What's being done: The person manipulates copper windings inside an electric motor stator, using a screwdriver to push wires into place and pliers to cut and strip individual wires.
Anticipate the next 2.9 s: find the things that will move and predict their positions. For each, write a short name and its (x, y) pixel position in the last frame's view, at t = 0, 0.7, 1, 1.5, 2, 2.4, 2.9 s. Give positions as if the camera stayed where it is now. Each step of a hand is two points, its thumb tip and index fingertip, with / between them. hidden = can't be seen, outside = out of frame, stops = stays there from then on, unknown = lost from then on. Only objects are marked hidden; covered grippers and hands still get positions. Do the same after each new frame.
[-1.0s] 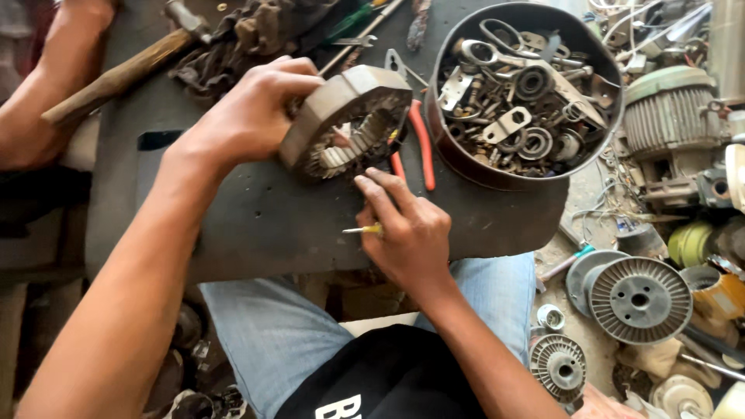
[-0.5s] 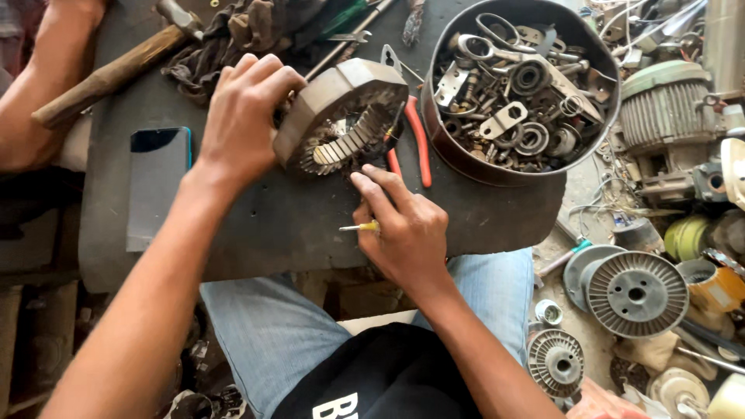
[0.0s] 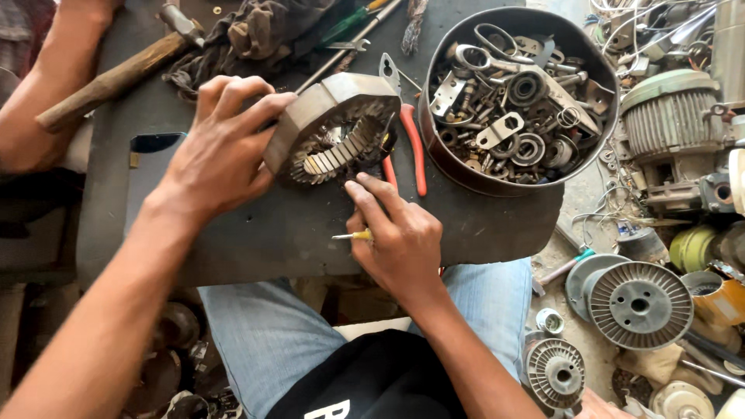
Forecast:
small yellow screwdriver: (361, 235) (362, 235) (361, 236) (369, 235) (380, 219) (394, 217) (415, 208)
left hand: (278, 158)/(286, 126) (275, 159)/(292, 151) (277, 164)/(292, 148) (333, 189)/(263, 129) (340, 189)/(259, 139) (334, 183)/(259, 143) (330, 184)/(259, 141)
right hand: (360, 210)/(351, 183) (361, 212)/(353, 184) (360, 213)/(352, 186) (363, 210)/(356, 185) (357, 203)/(364, 166) (372, 207)/(388, 172) (406, 210)/(424, 176)

